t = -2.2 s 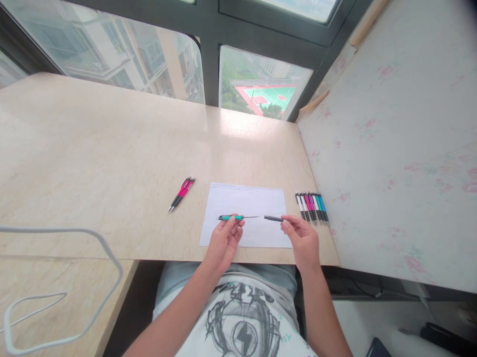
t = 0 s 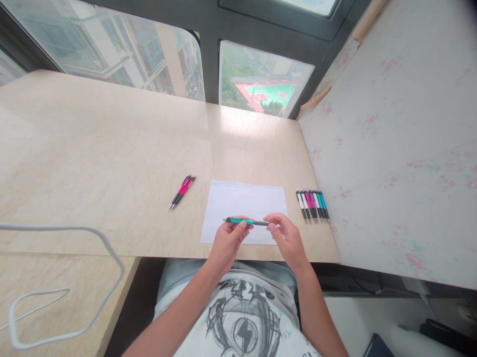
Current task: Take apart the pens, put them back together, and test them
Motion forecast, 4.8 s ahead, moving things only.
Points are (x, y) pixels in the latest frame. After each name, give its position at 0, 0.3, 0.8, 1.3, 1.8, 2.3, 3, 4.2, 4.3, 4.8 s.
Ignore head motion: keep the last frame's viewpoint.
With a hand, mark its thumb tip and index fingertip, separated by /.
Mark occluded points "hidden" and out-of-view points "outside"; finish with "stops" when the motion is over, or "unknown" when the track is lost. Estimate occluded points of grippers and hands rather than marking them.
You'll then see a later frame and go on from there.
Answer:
teal pen: (241, 221) (244, 222) (244, 223) (246, 224) (263, 226) (301, 223) (301, 221) (289, 206) (290, 205) (285, 189)
black grip section of teal pen: (261, 223) (263, 227) (262, 226) (265, 227) (276, 228) (286, 229) (284, 227) (274, 212) (276, 212) (272, 184)
left hand: (247, 223)/(247, 219) (248, 224)/(249, 221) (248, 224)/(249, 221) (251, 226)/(251, 223) (262, 236)/(266, 240) (236, 219)/(242, 214) (237, 221)/(243, 218) stops
right hand: (271, 223)/(267, 224) (273, 224)/(267, 230) (270, 225)/(270, 237) (274, 225)/(274, 241) (262, 228)/(251, 222) (321, 212)/(312, 226) (321, 210)/(311, 224) (307, 196)/(299, 206) (306, 194)/(298, 197) (282, 179)/(274, 184)

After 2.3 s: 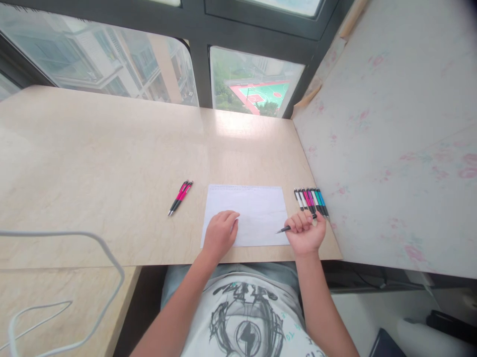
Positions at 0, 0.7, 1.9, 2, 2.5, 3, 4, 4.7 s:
teal pen: (300, 222) (300, 221) (287, 206) (288, 205) (282, 189) (278, 188) (277, 188) (284, 192)
black grip section of teal pen: (285, 229) (283, 227) (272, 213) (274, 213) (269, 185) (267, 188) (267, 189) (278, 204)
right hand: (319, 210)/(311, 225) (319, 209)/(310, 222) (305, 195)/(296, 205) (303, 193)/(295, 197) (278, 180)/(271, 184) (268, 181)/(270, 191) (268, 182)/(272, 191) (283, 185)/(282, 183)

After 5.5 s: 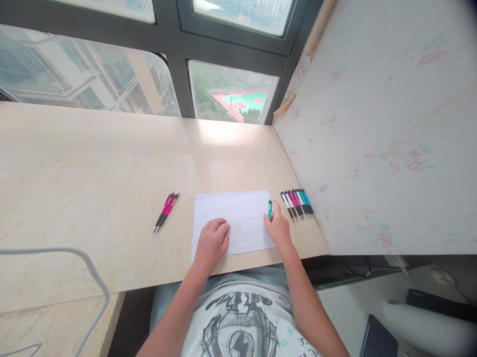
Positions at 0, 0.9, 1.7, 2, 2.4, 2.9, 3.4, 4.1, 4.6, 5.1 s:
teal pen: (270, 209) (282, 201) (281, 200) (289, 201) stops
pink pen: (168, 211) (168, 211) (168, 211) (168, 211) (168, 211) (173, 205) (182, 204) (247, 229) (267, 225) (273, 222)
black grip section of pink pen: (162, 222) (162, 222) (162, 222) (162, 222) (162, 222) (167, 216) hidden hidden (257, 241) (262, 235)
left hand: (227, 232)/(231, 230) (227, 232)/(231, 229) (227, 232)/(232, 229) (202, 229)/(207, 221) (164, 223)/(165, 215) (171, 216)/(167, 211) (177, 213)/(178, 210) (243, 238)/(245, 236) (251, 245)/(252, 245) (249, 244)/(250, 245)
right hand: (267, 214)/(274, 201) (284, 210)/(284, 209) (285, 211)/(284, 209) (264, 221)/(259, 218) (264, 226)/(261, 220) (252, 228)/(254, 215) (256, 223)/(256, 214) (253, 217)/(245, 215) (273, 209)/(269, 223) (283, 205)/(280, 219)

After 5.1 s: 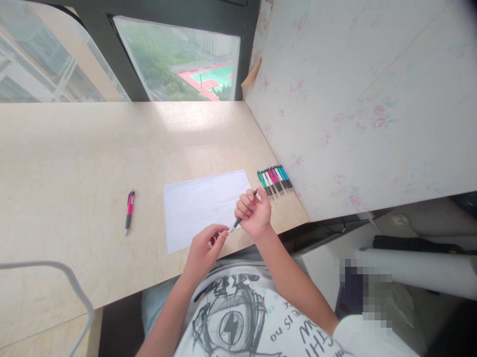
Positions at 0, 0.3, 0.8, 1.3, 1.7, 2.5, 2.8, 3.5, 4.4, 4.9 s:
pink pen: (247, 206) (250, 203) (248, 201) (249, 202) (249, 203) (250, 204) (250, 205) (250, 204) (200, 213) (204, 216)
black grip section of pink pen: (237, 222) (239, 218) (238, 216) (238, 215) (238, 217) (239, 218) (239, 218) (239, 218) (220, 214) (222, 209)
left hand: (226, 233)/(229, 233) (226, 233)/(229, 233) (222, 231)/(227, 230) (222, 231)/(227, 230) (223, 232)/(228, 231) (224, 234)/(229, 232) (224, 234)/(229, 234) (225, 233)/(230, 232) (207, 215)/(207, 211) (203, 216)/(209, 211)
right hand: (257, 187)/(254, 202) (259, 185)/(258, 200) (259, 183)/(256, 197) (259, 184)/(258, 197) (258, 186)/(258, 199) (258, 188)/(259, 201) (259, 188)/(259, 201) (258, 188)/(258, 201) (228, 204)/(219, 210) (231, 200)/(221, 207)

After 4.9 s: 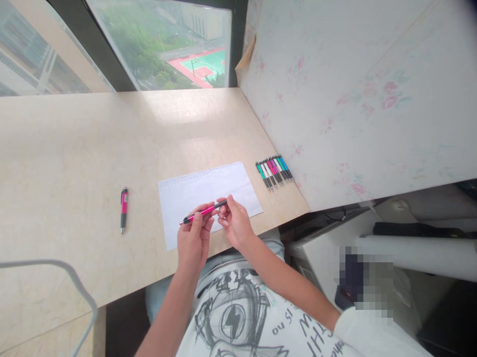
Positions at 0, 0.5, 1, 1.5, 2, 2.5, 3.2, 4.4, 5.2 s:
black grip section of pink pen: (220, 204) (216, 205) (216, 209) (216, 210) (216, 210) (214, 209) (215, 211) (216, 207) (235, 192)
left hand: (200, 212)/(206, 206) (197, 209)/(202, 208) (192, 212)/(200, 210) (194, 212)/(203, 209) (194, 212)/(201, 210) (193, 213)/(200, 210) (195, 213)/(202, 211) (190, 215)/(193, 212) (195, 216)/(192, 211)
right hand: (229, 195)/(219, 202) (226, 198)/(215, 203) (220, 213)/(214, 202) (222, 207)/(220, 209) (222, 204)/(224, 216) (220, 210)/(220, 207) (221, 208)/(220, 212) (223, 203)/(222, 205) (240, 194)/(239, 191)

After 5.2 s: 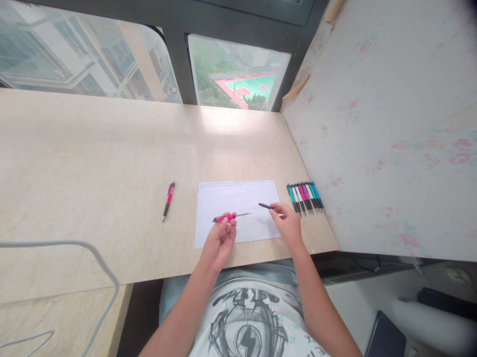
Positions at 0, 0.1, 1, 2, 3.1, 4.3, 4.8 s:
black grip section of pink pen: (265, 206) (265, 206) (262, 204) (257, 200) (260, 198) stops
left hand: (227, 221)/(226, 214) (229, 220)/(227, 215) (232, 220)/(231, 216) (230, 219)/(229, 216) (234, 219)/(232, 215) (234, 220)/(232, 218) (237, 222)/(233, 221)
right hand: (271, 210)/(270, 207) (271, 210)/(269, 206) (267, 209)/(265, 208) (259, 203)/(260, 202) (263, 202)/(265, 198) (266, 206)/(261, 206) (252, 226)/(249, 226)

